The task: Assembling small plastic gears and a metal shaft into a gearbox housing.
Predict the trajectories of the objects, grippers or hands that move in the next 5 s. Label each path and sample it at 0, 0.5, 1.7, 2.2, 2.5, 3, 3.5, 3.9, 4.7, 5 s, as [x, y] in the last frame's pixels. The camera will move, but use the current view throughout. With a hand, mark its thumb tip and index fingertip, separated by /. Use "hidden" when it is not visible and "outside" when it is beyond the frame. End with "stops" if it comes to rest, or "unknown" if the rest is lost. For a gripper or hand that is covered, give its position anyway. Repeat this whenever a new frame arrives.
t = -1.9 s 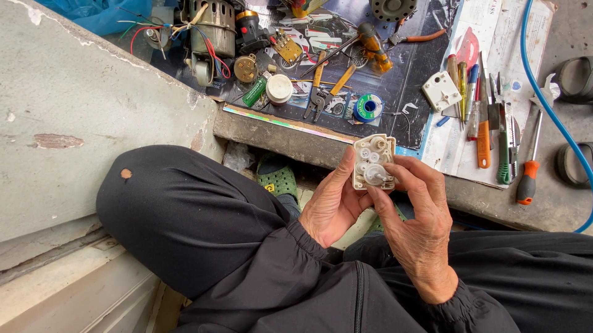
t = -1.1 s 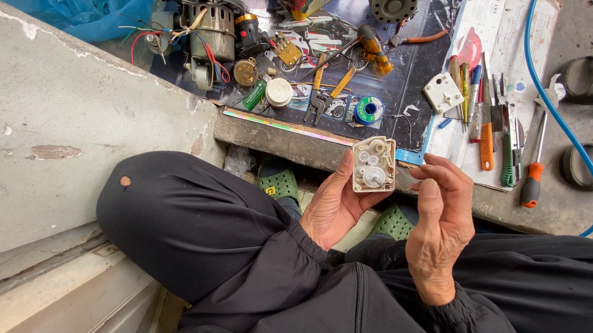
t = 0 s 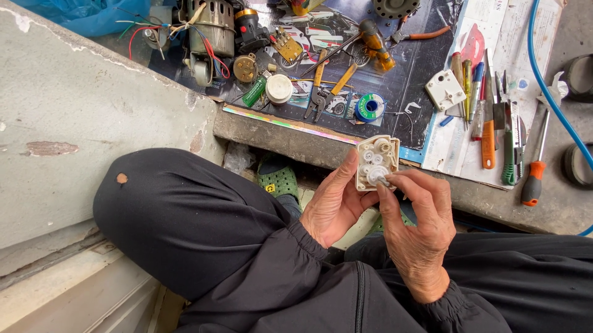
white plastic gear with metal shaft: [378, 176] [393, 177] [396, 176] [394, 175] [392, 175] [397, 172] [391, 174] [383, 175] [378, 177] [377, 176]
right hand: [379, 188]/[392, 177] [403, 185]/[414, 181] [409, 184]/[420, 178] [406, 183]/[418, 177] [404, 183]/[416, 177] [408, 180]/[420, 175] [403, 181]/[414, 174] [393, 182]/[404, 175] [390, 182]/[397, 174] [387, 184]/[394, 175]

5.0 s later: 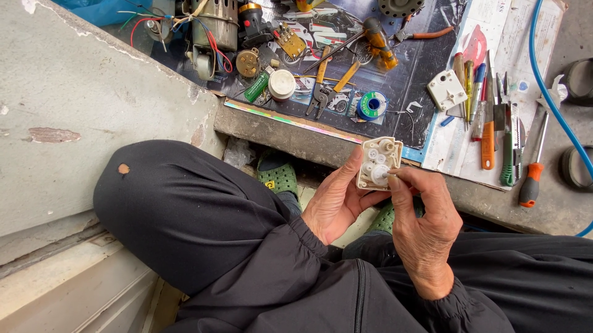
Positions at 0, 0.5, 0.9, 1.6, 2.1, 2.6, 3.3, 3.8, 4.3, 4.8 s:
open cream plastic gearbox housing: [380, 164] [377, 159] [380, 161] [373, 166] [375, 169] [374, 171] [374, 168] [376, 160] [423, 156] [486, 193]
white plastic gear with metal shaft: [381, 175] [381, 174] [382, 174] [377, 173] [378, 177] [377, 180] [377, 179] [383, 164] [434, 162] [500, 207]
left hand: [356, 155]/[382, 155] [358, 161]/[366, 141] [364, 168]/[372, 136] [354, 153]/[376, 163] [356, 155]/[378, 163] [357, 158]/[378, 158] [357, 161]/[376, 155] [353, 147]/[383, 149] [398, 140]/[432, 141] [458, 179]/[488, 151]
right hand: [391, 183]/[398, 173] [396, 193]/[400, 181] [396, 198]/[403, 188] [388, 181]/[391, 173] [387, 184]/[391, 174] [388, 189]/[391, 180] [387, 190]/[392, 180] [395, 182]/[404, 160] [441, 171]/[443, 167] [509, 223]/[502, 213]

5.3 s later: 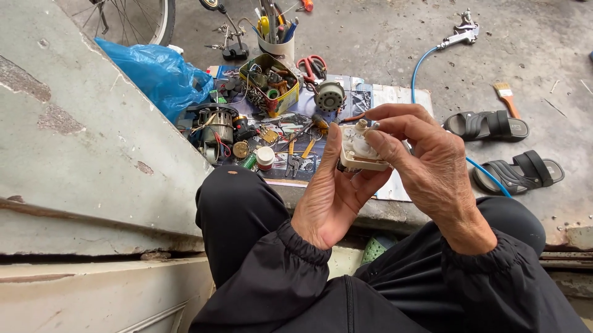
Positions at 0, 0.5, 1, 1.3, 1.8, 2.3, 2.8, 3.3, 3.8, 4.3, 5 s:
open cream plastic gearbox housing: [362, 147] [359, 148] [360, 149] [361, 150] [361, 148] [358, 149] [353, 148] [347, 150] [347, 148] [313, 139] [325, 141]
white plastic gear with metal shaft: [365, 146] [362, 146] [363, 148] [362, 149] [365, 148] [362, 150] [356, 153] [351, 157] [351, 155] [318, 143] [330, 145]
left hand: [333, 135]/[364, 135] [328, 136]/[361, 137] [330, 138]/[361, 137] [329, 137]/[361, 138] [332, 139]/[361, 137] [330, 139]/[358, 139] [326, 142]/[352, 136] [323, 147]/[349, 139] [328, 146]/[346, 141] [295, 135]/[307, 131] [309, 136]/[322, 135]
right hand: [371, 141]/[368, 137] [371, 139]/[366, 136] [370, 143]/[366, 142] [370, 144]/[365, 141] [374, 144]/[368, 143] [373, 142]/[373, 137] [365, 149]/[364, 146] [362, 168]/[366, 147] [351, 164]/[356, 145] [401, 134]/[402, 132] [362, 161]/[371, 157]

